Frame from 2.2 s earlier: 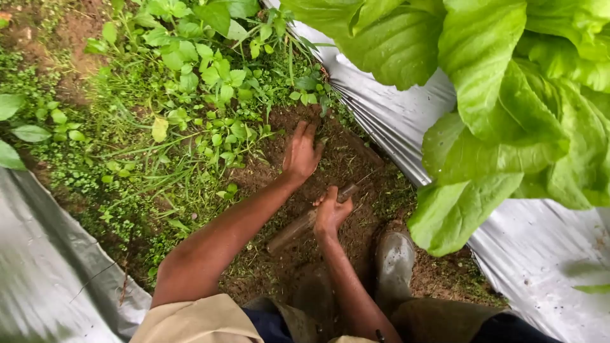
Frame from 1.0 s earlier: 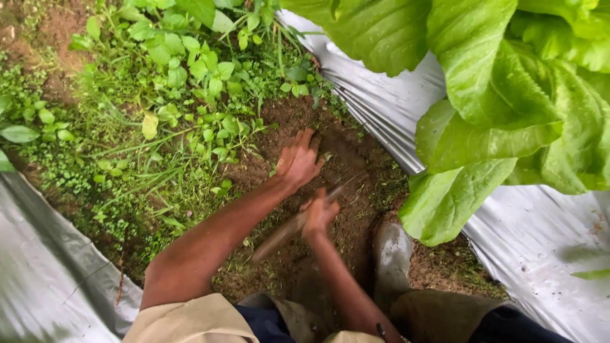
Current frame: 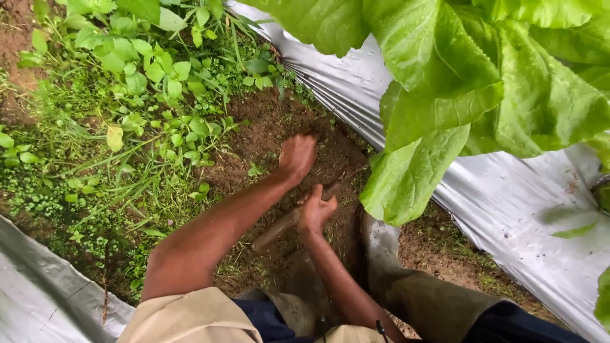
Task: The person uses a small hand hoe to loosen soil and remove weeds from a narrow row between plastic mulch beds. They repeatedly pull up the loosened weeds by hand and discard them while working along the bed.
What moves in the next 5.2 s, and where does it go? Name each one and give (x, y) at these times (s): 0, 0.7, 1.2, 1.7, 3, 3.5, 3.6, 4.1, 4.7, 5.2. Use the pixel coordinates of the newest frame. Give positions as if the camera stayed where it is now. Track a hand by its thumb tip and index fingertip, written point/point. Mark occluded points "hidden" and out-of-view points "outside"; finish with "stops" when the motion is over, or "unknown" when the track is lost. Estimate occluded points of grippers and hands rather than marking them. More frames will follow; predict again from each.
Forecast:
small hand hoe with wooden handle: (315, 201) (316, 198) (307, 203) (273, 229) (291, 194) (298, 191) (297, 186) (304, 180) (304, 178) (301, 181)
left hand: (309, 150)/(311, 151) (298, 153)/(303, 142) (291, 167)/(300, 157) (262, 182)/(265, 184) (250, 189)/(252, 192) (257, 188)/(259, 187) (258, 190)/(261, 191) (265, 184)/(269, 185) stops
right hand: (318, 188)/(311, 193) (317, 185)/(313, 190) (310, 189)/(304, 195) (271, 212)/(268, 219) (291, 174)/(288, 182) (296, 174)/(294, 181) (291, 168)/(291, 175) (294, 168)/(297, 173) (295, 163)/(297, 168) (289, 162)/(293, 167)

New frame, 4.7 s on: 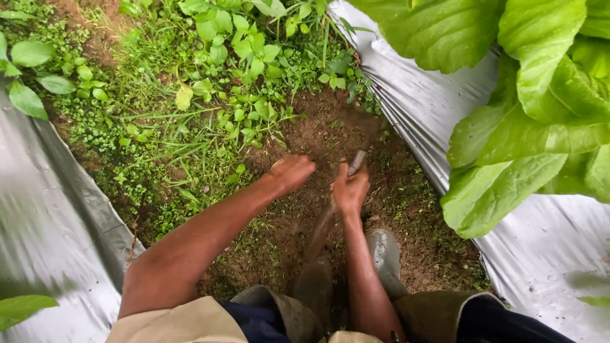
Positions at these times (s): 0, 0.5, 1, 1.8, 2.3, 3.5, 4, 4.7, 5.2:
small hand hoe with wooden handle: (348, 179) (349, 181) (355, 178) (357, 179) (359, 184) (344, 180) (345, 174) (353, 193) (363, 184)
left hand: (299, 175)/(301, 179) (301, 176)/(303, 179) (306, 175)/(307, 181) (315, 163)/(314, 171) (305, 153)/(304, 138) (363, 102)/(371, 96) (340, 118)/(340, 96) (367, 126)/(363, 121) (373, 108)/(362, 118)
right hand: (344, 163)/(343, 169) (344, 159)/(345, 166) (347, 160)/(359, 158) (345, 173)/(353, 172) (344, 182)/(343, 184) (351, 159)/(351, 160) (352, 154)/(366, 161) (358, 177)/(357, 181) (368, 167)/(364, 174)

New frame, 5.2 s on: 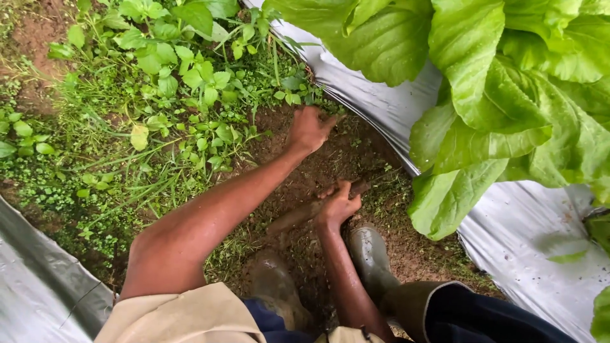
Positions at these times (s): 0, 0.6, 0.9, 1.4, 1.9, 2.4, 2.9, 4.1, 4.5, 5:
small hand hoe with wooden handle: (337, 198) (340, 199) (341, 199) (336, 196) (341, 200) (335, 203) (331, 196) (325, 188) stops
left hand: (333, 120)/(325, 132) (348, 113)/(344, 131) (335, 108)/(338, 122) (324, 142)/(322, 131) (338, 142)/(331, 147) (347, 146)/(341, 142) (316, 137)/(318, 125) (320, 119)/(316, 112) (318, 121)/(317, 113) (324, 121)/(318, 115)
right hand: (339, 180)/(337, 188) (340, 181)/(337, 189) (342, 181)/(337, 189) (339, 181)/(331, 186) (344, 183)/(339, 188) (337, 187)/(332, 192) (331, 178)/(329, 185) (324, 172)/(321, 176) stops

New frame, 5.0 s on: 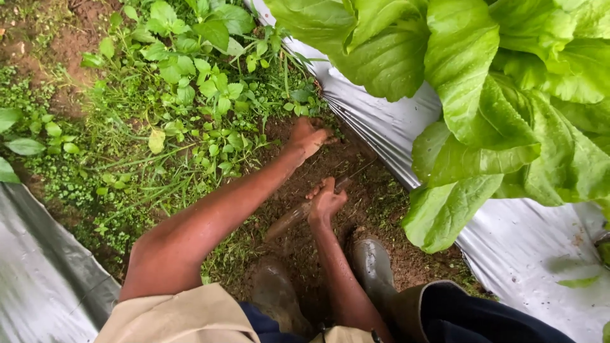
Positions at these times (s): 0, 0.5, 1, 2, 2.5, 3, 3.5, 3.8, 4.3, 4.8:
handful of small green weeds: hidden hidden (319, 136) (317, 140) (304, 118) hidden hidden hidden hidden (290, 136)
left hand: (331, 133)/(326, 126) (323, 129)/(317, 129) (325, 144)/(326, 135) (321, 154)/(320, 142) (315, 120)/(308, 113) (327, 111)/(310, 122) (315, 123)/(310, 113) (314, 123)/(309, 110) (310, 121)/(304, 106) (291, 143)/(292, 131)
right hand: (326, 181)/(321, 185) (329, 182)/(322, 187) (330, 180)/(320, 186) (327, 179)/(319, 185) (324, 180)/(315, 187) (324, 182)/(334, 189) (326, 185)/(318, 193) (327, 183)/(320, 190) (323, 185)/(312, 192) (325, 179)/(316, 188)

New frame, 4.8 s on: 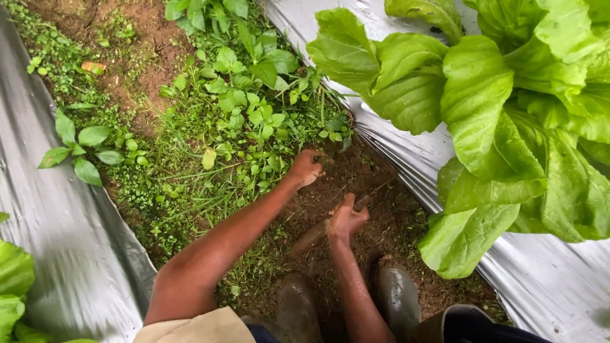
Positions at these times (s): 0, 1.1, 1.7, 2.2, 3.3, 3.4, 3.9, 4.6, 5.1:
small hand hoe with wooden handle: (345, 215) (339, 207) (339, 207) (341, 207) (341, 208) (341, 207) (344, 206) (330, 232) (345, 218)
handful of small green weeds: (320, 158) (334, 134) (327, 135) (332, 136) (338, 136) (336, 135) (329, 154) (252, 231) hidden
left hand: (321, 165)/(323, 154) (340, 132)/(340, 141) (332, 138)/(324, 139) (337, 136)/(337, 151) (344, 139)/(338, 132) (343, 137)/(339, 129) (340, 153)/(333, 151) (267, 260)/(256, 261) (296, 184)/(296, 187)
right hand: (349, 198)/(339, 205) (345, 188)/(335, 198) (345, 190)/(336, 197) (346, 189)/(336, 196) (346, 192)/(336, 199) (347, 190)/(337, 197) (349, 189)/(340, 196) (330, 212)/(329, 216) (351, 196)/(347, 201)

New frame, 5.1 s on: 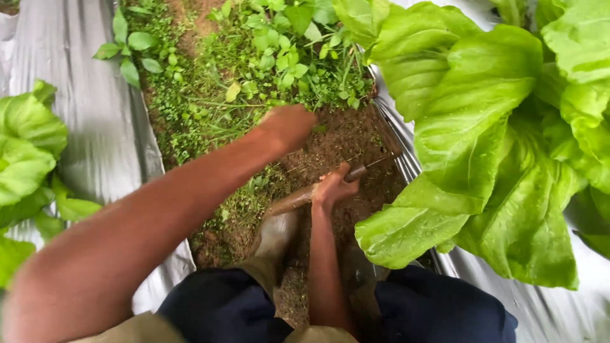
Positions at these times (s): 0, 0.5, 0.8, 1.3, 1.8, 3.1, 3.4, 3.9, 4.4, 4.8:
small hand hoe with wooden handle: (333, 184) (323, 169) (317, 159) (323, 157) (328, 154) (327, 147) (327, 148) (327, 152) stops
small tuft of leafy weeds: hidden hidden hidden hidden (346, 98) (347, 95) (339, 102) (350, 92) (346, 107) (335, 111)
left hand: (298, 138)/(297, 140) (349, 103)/(364, 85) (355, 97)/(363, 91) (354, 101)/(356, 99) (350, 103)/(356, 95) (348, 99)/(349, 88) (340, 108)/(345, 106) (354, 95)/(343, 100) (339, 115)/(344, 103) (329, 121)/(334, 109)
right hand: (345, 165)/(340, 169) (337, 152)/(328, 156) (329, 145)/(324, 149) (336, 142)/(327, 146) (342, 142)/(329, 144) (337, 135)/(324, 137) (337, 136)/(324, 138) (339, 140)/(327, 141) stops

